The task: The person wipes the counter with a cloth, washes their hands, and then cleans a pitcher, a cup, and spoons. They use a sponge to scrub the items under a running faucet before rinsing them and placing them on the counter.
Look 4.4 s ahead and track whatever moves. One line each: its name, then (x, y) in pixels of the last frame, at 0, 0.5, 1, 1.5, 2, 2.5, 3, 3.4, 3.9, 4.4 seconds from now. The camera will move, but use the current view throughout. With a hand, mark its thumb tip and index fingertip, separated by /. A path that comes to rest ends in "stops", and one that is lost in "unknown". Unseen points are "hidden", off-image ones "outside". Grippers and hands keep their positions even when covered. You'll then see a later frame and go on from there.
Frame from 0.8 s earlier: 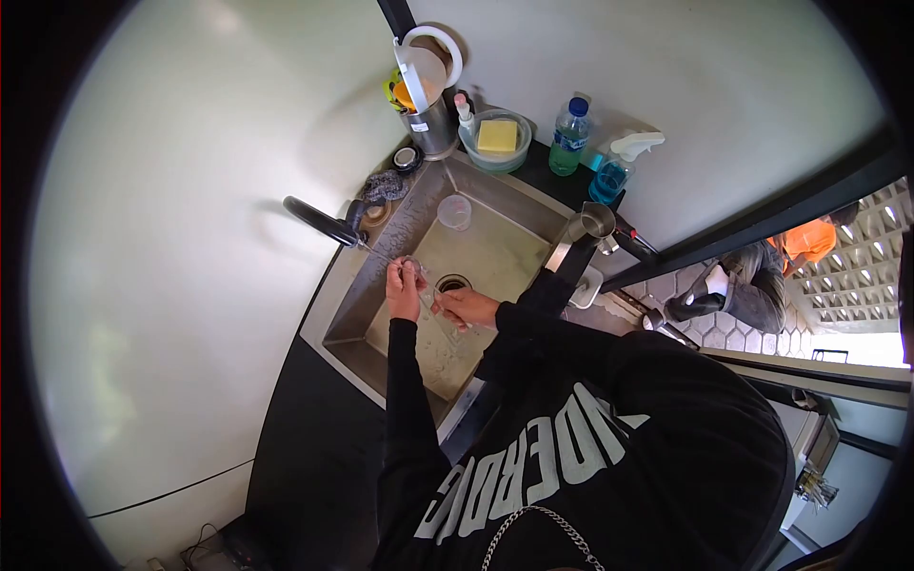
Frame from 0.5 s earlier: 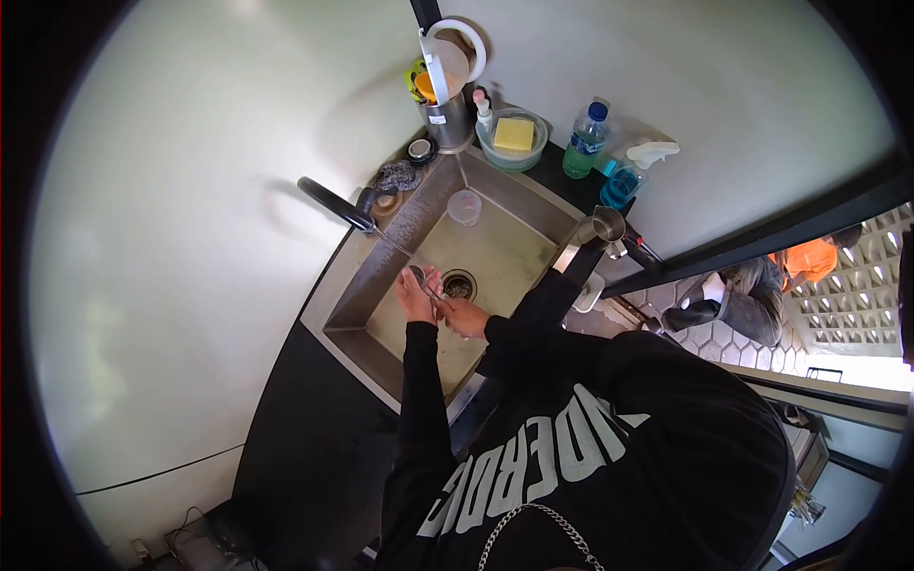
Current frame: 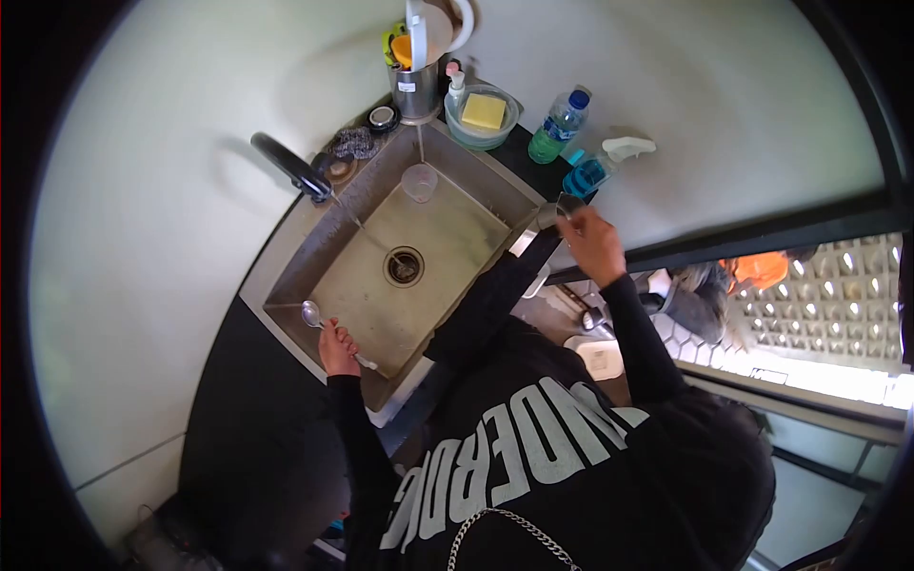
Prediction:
long metal spoons: (337, 338) (326, 329) (363, 342) (354, 392) (401, 440) (316, 365) (303, 405) (299, 422) (302, 435) (302, 435)
small steel pitcher: (568, 214) (487, 180) (419, 279) (369, 355) (401, 393) (318, 319) (313, 357) (261, 384) stops
left hand: (322, 318)/(334, 319) (321, 317)/(336, 317) (379, 325)/(374, 327) (387, 352)/(367, 382) (417, 389)/(406, 422) (341, 315)/(320, 345) (313, 372)/(309, 383) (297, 418)/(301, 424) (241, 388)/(222, 386) (316, 184)/(301, 176)
right hand: (557, 224)/(573, 225) (490, 208)/(484, 197) (419, 286)/(407, 269) (419, 198)/(413, 148) (301, 122)/(292, 109) (332, 186)/(325, 172) (326, 350)/(327, 335) (279, 386)/(272, 367) (379, 187)/(388, 185) (283, 171)/(300, 145)

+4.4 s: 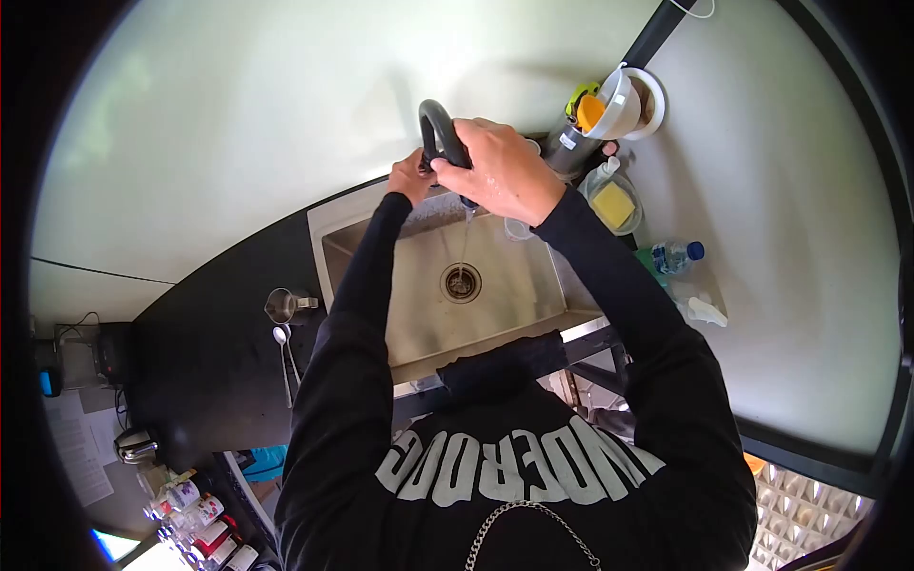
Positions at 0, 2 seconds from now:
black gooseneck faucet: (441, 128) (453, 107)
left hand: (440, 170)/(431, 153) (445, 369)/(432, 355)
right hand: (442, 162)/(470, 149) (539, 282)/(533, 264)

